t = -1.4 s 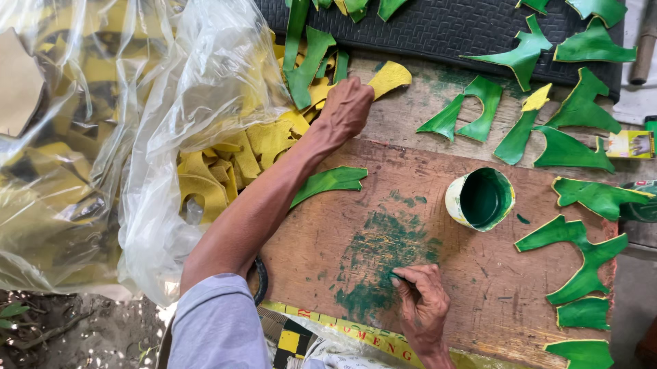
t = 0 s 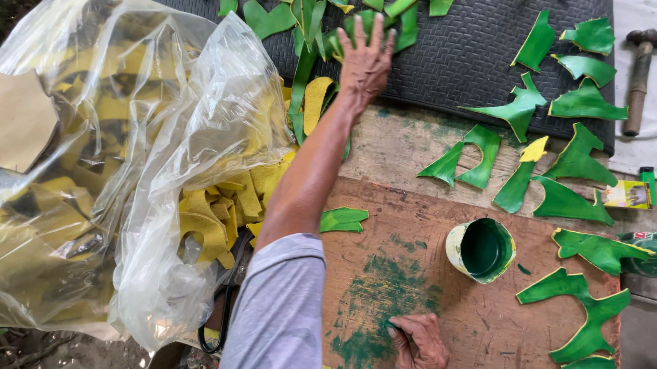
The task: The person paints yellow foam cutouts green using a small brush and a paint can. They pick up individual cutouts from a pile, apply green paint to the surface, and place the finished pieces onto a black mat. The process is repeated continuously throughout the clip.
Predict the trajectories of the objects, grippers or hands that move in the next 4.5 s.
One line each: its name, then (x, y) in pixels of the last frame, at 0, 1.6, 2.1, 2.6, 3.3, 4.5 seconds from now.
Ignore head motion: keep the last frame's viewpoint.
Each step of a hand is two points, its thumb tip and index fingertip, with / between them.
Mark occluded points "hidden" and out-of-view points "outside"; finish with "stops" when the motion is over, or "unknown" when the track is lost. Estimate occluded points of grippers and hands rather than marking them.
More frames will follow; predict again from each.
small green paint applicator: (392, 326) hidden hidden hidden (376, 325) (379, 326)
small triangular green cutout with yellow tip: hidden outside outside (413, 26) (364, 84) hidden
heap of green and yellow cutouts: (328, 18) outside (286, 9) stops
left hand: (374, 47)/(394, 25) (379, 15)/outside outside (383, 63)/(394, 49) (356, 100)/(340, 69) (328, 4)/(327, 8)

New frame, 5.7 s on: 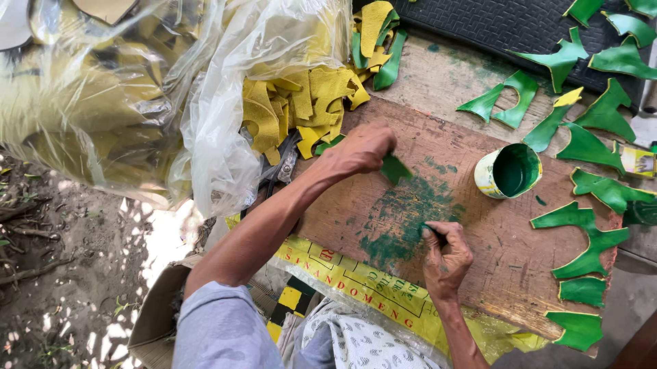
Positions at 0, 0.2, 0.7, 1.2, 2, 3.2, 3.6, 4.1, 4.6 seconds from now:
long curved green cutout: (390, 167) (399, 157) (379, 181) (383, 195) (381, 205) (382, 201) (386, 203) (393, 208) (405, 193)
small green paint applicator: (425, 230) (432, 227) (444, 223) (432, 224) (406, 206) (407, 208) (406, 210) (411, 208) (540, 149)
left hand: (379, 154)/(383, 152) (390, 187)/(379, 188) (345, 218)/(341, 195) (402, 153)/(412, 151) (364, 197)/(365, 189) (370, 180)/(374, 177) (377, 201)/(375, 184) (378, 202)/(376, 195) (369, 202)/(365, 201)
right hand: (425, 227)/(428, 224) (432, 227)/(435, 223) (445, 223)/(450, 215) (432, 224)/(435, 217) (408, 207)/(408, 201) (408, 209)/(409, 200) (406, 212)/(408, 203) (412, 206)/(412, 199) (542, 152)/(548, 144)

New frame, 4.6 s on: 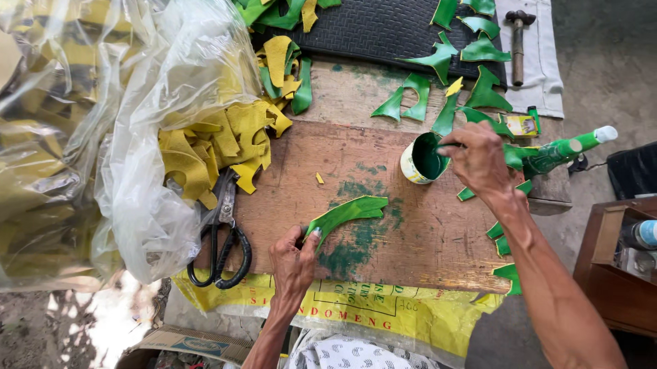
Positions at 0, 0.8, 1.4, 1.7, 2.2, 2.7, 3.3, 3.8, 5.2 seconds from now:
small green paint applicator: (439, 148) (445, 134) (430, 151) (435, 149) (440, 146) (439, 142) (341, 245) (321, 262) (327, 253)
left hand: (314, 231)/(311, 231) (309, 233)/(310, 232) (312, 234)/(309, 238) (306, 241)/(305, 242) (306, 213)/(316, 195) (311, 245)/(309, 244) (302, 256)/(302, 257) (300, 258)/(298, 259) (302, 258)/(304, 258)
right hand: (442, 150)/(443, 142) (447, 143)/(447, 129) (433, 157)/(431, 150) (435, 157)/(436, 149) (441, 150)/(440, 146) (439, 146)/(442, 146) (342, 245)/(341, 238) (323, 263)/(324, 258) (323, 243)/(325, 243)

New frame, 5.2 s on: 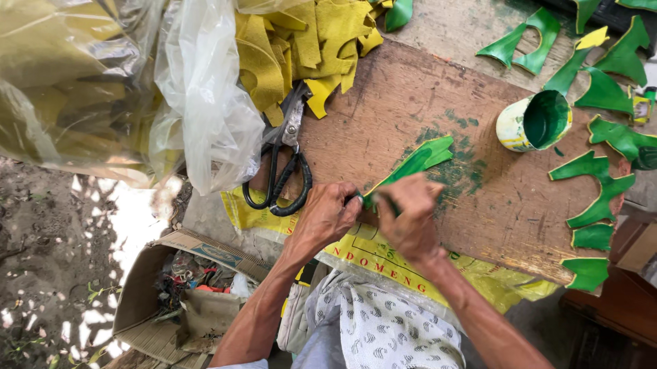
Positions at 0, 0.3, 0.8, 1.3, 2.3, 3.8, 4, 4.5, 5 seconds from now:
long curved green cutout: (411, 167) (410, 167) (397, 176) (389, 179) (388, 145) (392, 145) (387, 150) (391, 162) (395, 149)
small green paint applicator: (382, 201) (373, 202) (435, 155) (400, 178) (401, 130) (424, 94) (434, 103) (464, 132) (438, 126)
left hand: (357, 200)/(355, 200) (359, 204)/(351, 205) (355, 209)/(343, 211) (355, 222)/(346, 223) (361, 190)/(357, 184) (363, 189)/(356, 187) (363, 190)/(357, 188) (406, 129)/(436, 117) (416, 107)/(431, 109)
right hand: (379, 188)/(383, 189) (387, 191)/(388, 190) (425, 155)/(429, 158) (405, 175)/(407, 175) (400, 124)/(402, 131) (407, 109)/(413, 116) (399, 122)/(404, 125) (464, 129)/(472, 127) (437, 128)/(441, 122)

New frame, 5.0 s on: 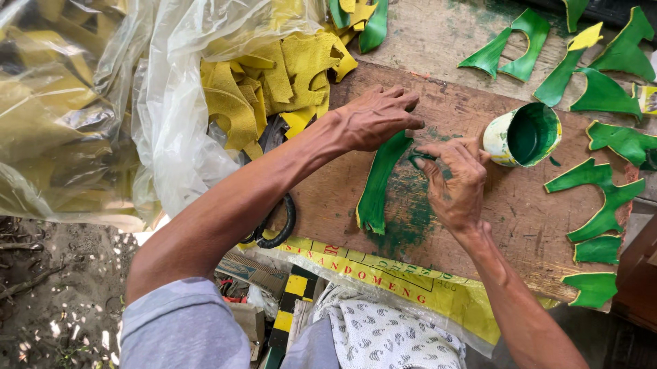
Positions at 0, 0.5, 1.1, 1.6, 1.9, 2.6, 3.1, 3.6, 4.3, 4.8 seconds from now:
long curved green cutout: (380, 174) (387, 169) (388, 171) (386, 169) (388, 170) (387, 169) (388, 170) (386, 170) (392, 155) (353, 174)
small green paint applicator: (417, 157) (405, 169) (396, 154) (388, 151) hidden hidden hidden hidden (464, 206) (354, 212)
left hand: (399, 131)/(416, 129) (405, 135)/(403, 130) (409, 121)/(404, 121) (408, 122)/(403, 118) (410, 122)/(401, 120) (409, 123)/(402, 122) (408, 126)/(400, 126) (407, 124)/(401, 125) (400, 201)/(385, 149) (349, 227)/(316, 195)
right hand: (416, 159)/(419, 153) (405, 170)/(408, 164) (398, 160)/(399, 165) (392, 158)/(388, 160) (404, 173)/(401, 176) (407, 187)/(395, 199) (413, 201)/(405, 206) (393, 196)/(388, 202) (466, 205)/(468, 198) (360, 205)/(358, 202)

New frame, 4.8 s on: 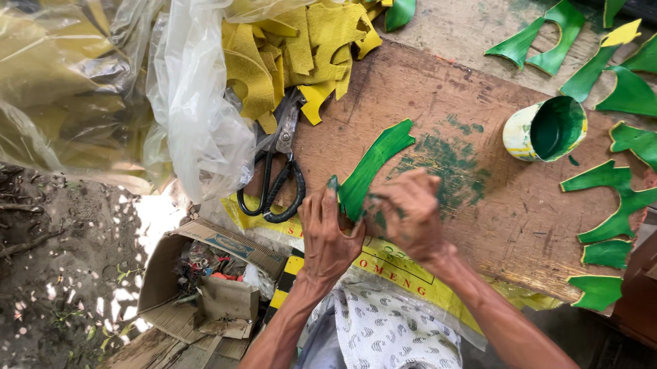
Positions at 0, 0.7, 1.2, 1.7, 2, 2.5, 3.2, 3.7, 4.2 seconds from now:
long curved green cutout: (372, 164) (364, 183) (368, 171) (370, 168) (367, 138) (365, 117) outside outside outside
small green paint applicator: (371, 202) (407, 160) (431, 132) (434, 147) (420, 194) (422, 191) (415, 184) (409, 178) (421, 185)
left hand: (363, 217)/(334, 181) (359, 225)/(328, 194) (359, 220)/(331, 191) (360, 215)/(337, 183) (342, 172)/(370, 115) (331, 113)/(373, 65) outside outside outside
right hand: (377, 196)/(375, 191) (390, 145)/(385, 153) (439, 129)/(440, 131) (444, 145)/(446, 147) (423, 195)/(430, 190) (422, 194)/(428, 188) (416, 185)/(422, 181) (408, 181)/(415, 176) (422, 187)/(429, 178)

